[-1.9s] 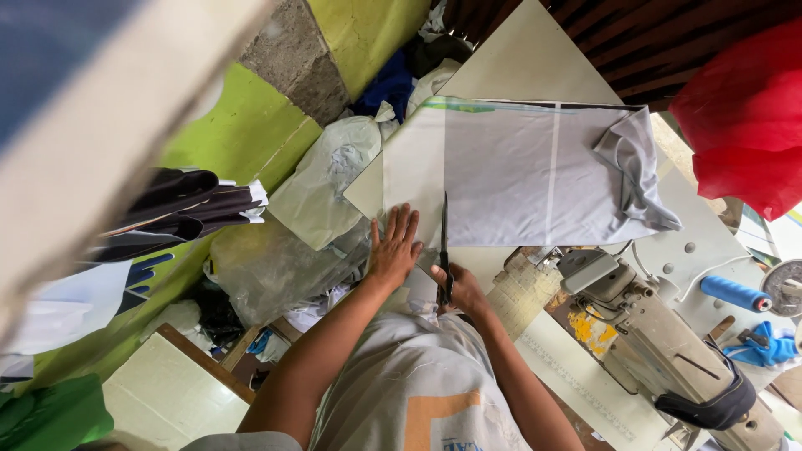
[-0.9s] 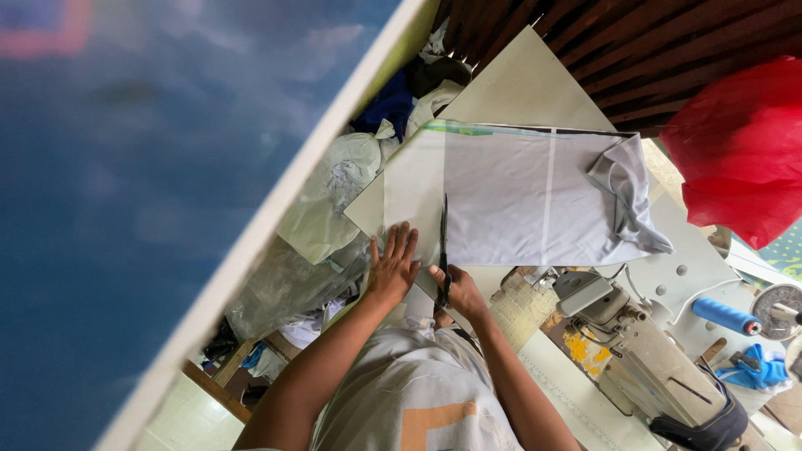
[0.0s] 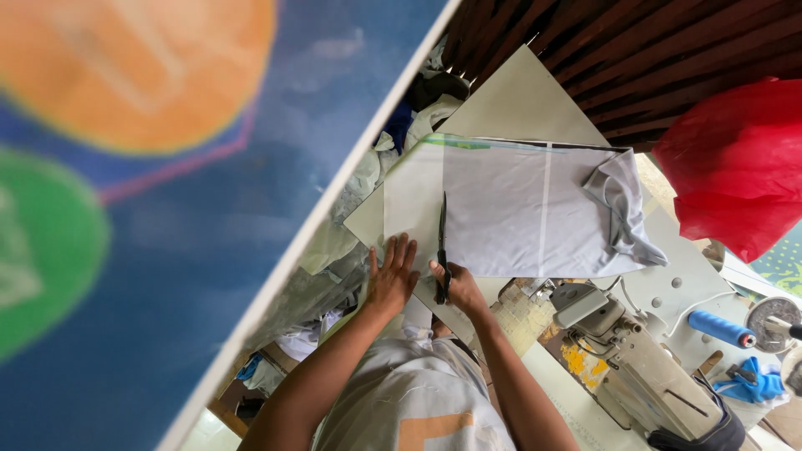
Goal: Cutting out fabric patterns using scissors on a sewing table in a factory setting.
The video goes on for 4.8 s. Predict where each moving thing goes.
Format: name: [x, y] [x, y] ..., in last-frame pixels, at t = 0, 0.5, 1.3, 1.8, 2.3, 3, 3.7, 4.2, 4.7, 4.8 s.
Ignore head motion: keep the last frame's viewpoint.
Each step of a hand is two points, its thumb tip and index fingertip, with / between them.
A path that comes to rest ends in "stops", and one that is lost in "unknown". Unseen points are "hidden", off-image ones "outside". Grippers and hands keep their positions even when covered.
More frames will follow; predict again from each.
black tailor scissors: [442, 252] [442, 242] [443, 219] [444, 210] [445, 200] [446, 195] [501, 361] [481, 363] [469, 324] [469, 321]
wide white fabric offcut: [412, 208] [412, 208] [412, 208] [412, 208] [412, 208] [412, 208] [424, 318] hidden hidden hidden
left hand: [416, 272]/[414, 243] [416, 272]/[413, 242] [417, 272]/[414, 243] [416, 274]/[414, 244] [417, 274]/[414, 245] [415, 278]/[413, 255] [464, 373]/[463, 362] [431, 303]/[432, 294] [443, 273]/[443, 252] [443, 273]/[442, 251]
right hand: [427, 260]/[434, 282] [428, 252]/[437, 272] [430, 226]/[438, 250] [428, 217]/[436, 242] [430, 205]/[438, 232] [437, 198]/[438, 226] [495, 378]/[499, 393] [477, 374]/[477, 399] [457, 335]/[460, 354] [454, 334]/[459, 353]

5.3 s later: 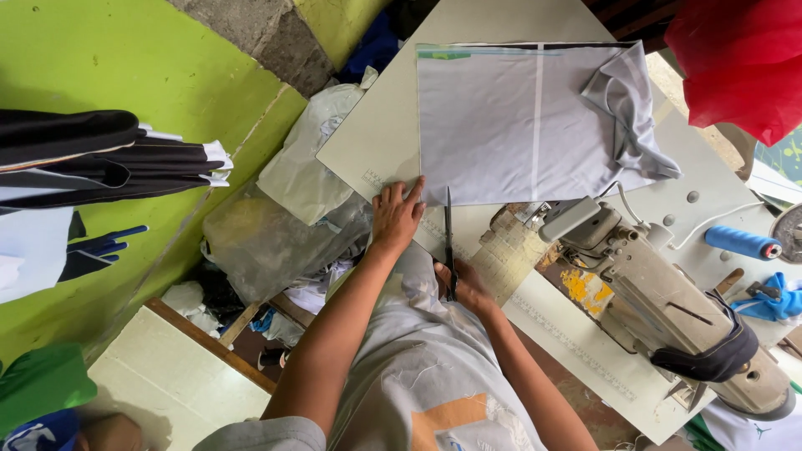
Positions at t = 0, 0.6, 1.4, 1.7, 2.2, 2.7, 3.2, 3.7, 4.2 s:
black tailor scissors: [449, 248] [449, 247] [448, 247] [447, 248] [446, 233] [447, 218] [445, 216] [446, 213] [445, 196]
right hand: [430, 264]/[444, 282] [433, 259]/[444, 279] [431, 256]/[442, 277] [427, 259]/[437, 280] [423, 246]/[436, 268] [429, 233]/[442, 253] [429, 227]/[440, 250] [433, 223]/[442, 243] [429, 205]/[437, 230]

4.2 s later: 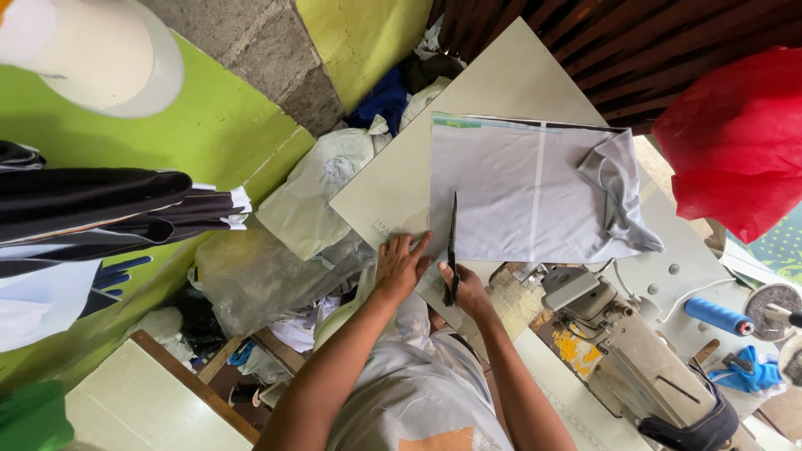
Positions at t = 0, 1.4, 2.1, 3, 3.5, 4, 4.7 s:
black tailor scissors: [451, 253] [456, 218] [455, 201] [456, 174] [455, 167] [479, 220] [521, 251]
narrow grey and black fabric strip: [441, 188] [441, 188] [441, 188] [441, 188] [441, 188] [434, 225] [429, 239]
left hand: [430, 256]/[428, 235] [430, 257]/[430, 234] [429, 258]/[429, 236] [429, 258]/[427, 233] [429, 259]/[427, 233] [430, 274]/[423, 262] [423, 184]/[425, 182]
right hand: [436, 261]/[441, 284] [439, 224]/[448, 250] [443, 208]/[448, 232] [441, 180]/[456, 210] [440, 173]/[453, 204] [457, 252]/[466, 254] [505, 292]/[517, 277]

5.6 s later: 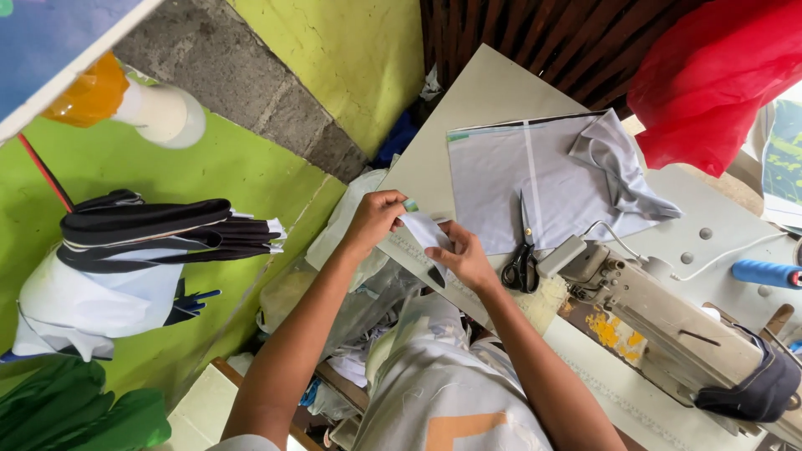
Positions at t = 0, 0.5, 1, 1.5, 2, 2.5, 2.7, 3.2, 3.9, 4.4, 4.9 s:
black tailor scissors: [526, 239] [526, 239] [526, 239] [526, 239] [524, 234] [526, 235] [524, 238] [520, 299] [504, 312] [513, 345] [466, 325]
large light grey fabric panel: [551, 183] [551, 183] [551, 183] [551, 183] [551, 183] [551, 183] [551, 183] [538, 181] [498, 190] stops
narrow grey and black fabric strip: [425, 232] [434, 234] [433, 233] [437, 240] [416, 236] [421, 224] [446, 231] hidden hidden [527, 234] [519, 240]
left hand: [403, 210]/[414, 209] [417, 219]/[420, 211] [431, 210]/[428, 205] [431, 222]/[430, 218] [407, 241]/[414, 234] [411, 229]/[417, 223] [438, 230]/[440, 227] [474, 231]/[470, 201] [432, 246]/[425, 213] [521, 252]/[523, 215] [411, 256]/[409, 236]
right hand: [424, 257]/[429, 239] [449, 239]/[447, 242] [436, 248]/[440, 249] [455, 249]/[458, 239] [509, 269]/[520, 263] [510, 268]/[526, 269] [508, 274]/[521, 275] [494, 325]/[508, 331] [484, 339]/[498, 346] [503, 363]/[511, 378] [465, 345]/[475, 358]

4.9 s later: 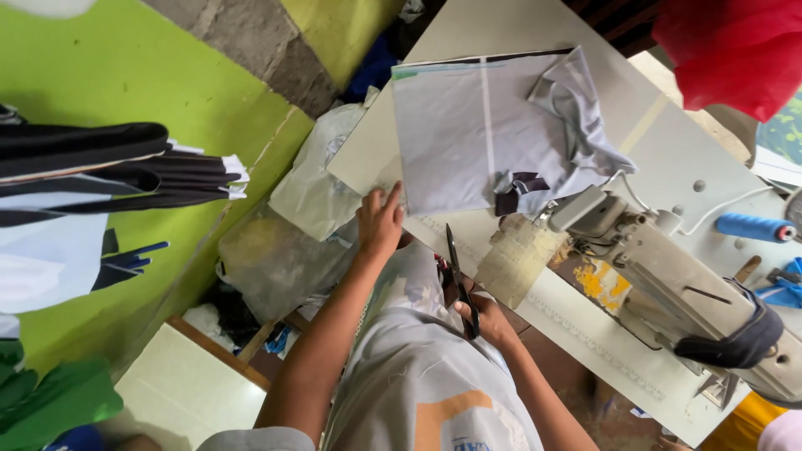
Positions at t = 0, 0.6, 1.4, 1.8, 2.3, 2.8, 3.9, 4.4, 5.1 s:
black tailor scissors: [460, 283] [438, 258] [437, 255] [437, 256] [435, 254] [435, 254] [433, 236] [434, 223] [433, 209]
right hand: [456, 303]/[465, 315] [428, 277]/[434, 293] [420, 273]/[429, 288] [419, 273]/[429, 286] [418, 270]/[428, 283] [421, 270]/[431, 286] [417, 251]/[431, 270] [423, 235]/[436, 253] [419, 221]/[434, 242]

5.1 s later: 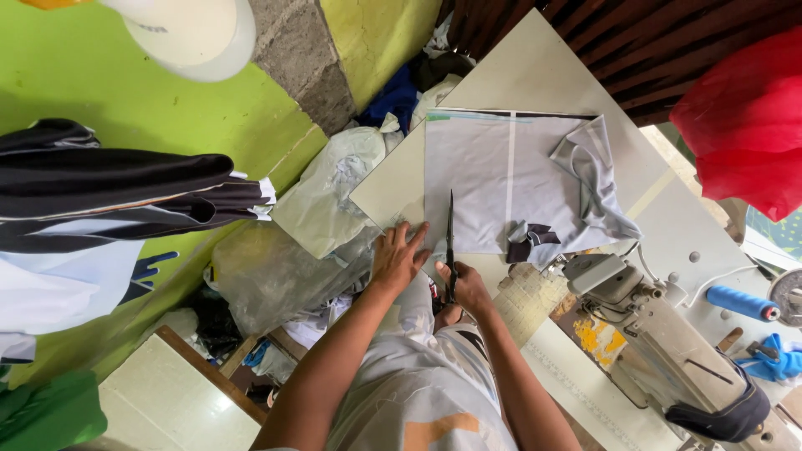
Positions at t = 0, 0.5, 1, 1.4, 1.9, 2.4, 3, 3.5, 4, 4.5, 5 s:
black tailor scissors: [450, 251] [449, 247] [451, 232] [450, 228] [450, 217] [453, 200] [452, 185] [451, 181] [452, 172] [452, 167] [484, 325]
narrow grey fabric strip: hidden hidden [437, 180] [437, 180] [437, 180] [437, 180] [437, 180] [437, 180] [437, 180] [437, 180] [436, 201]
left hand: [428, 251]/[425, 226] [428, 250]/[425, 227] [429, 250]/[426, 225] [428, 250]/[426, 225] [429, 252]/[425, 226] [428, 252]/[426, 227] [427, 252]/[425, 227] [427, 252]/[425, 227] [428, 250]/[425, 225] [431, 255]/[425, 231] [424, 217]/[431, 208]
right hand: [434, 260]/[444, 281] [433, 258]/[443, 282] [435, 238]/[444, 262] [435, 235]/[445, 261] [434, 223]/[445, 247] [437, 206]/[447, 231] [435, 194]/[443, 219] [437, 186]/[444, 212] [435, 176]/[444, 202] [442, 171]/[446, 201] [472, 339]/[487, 355]

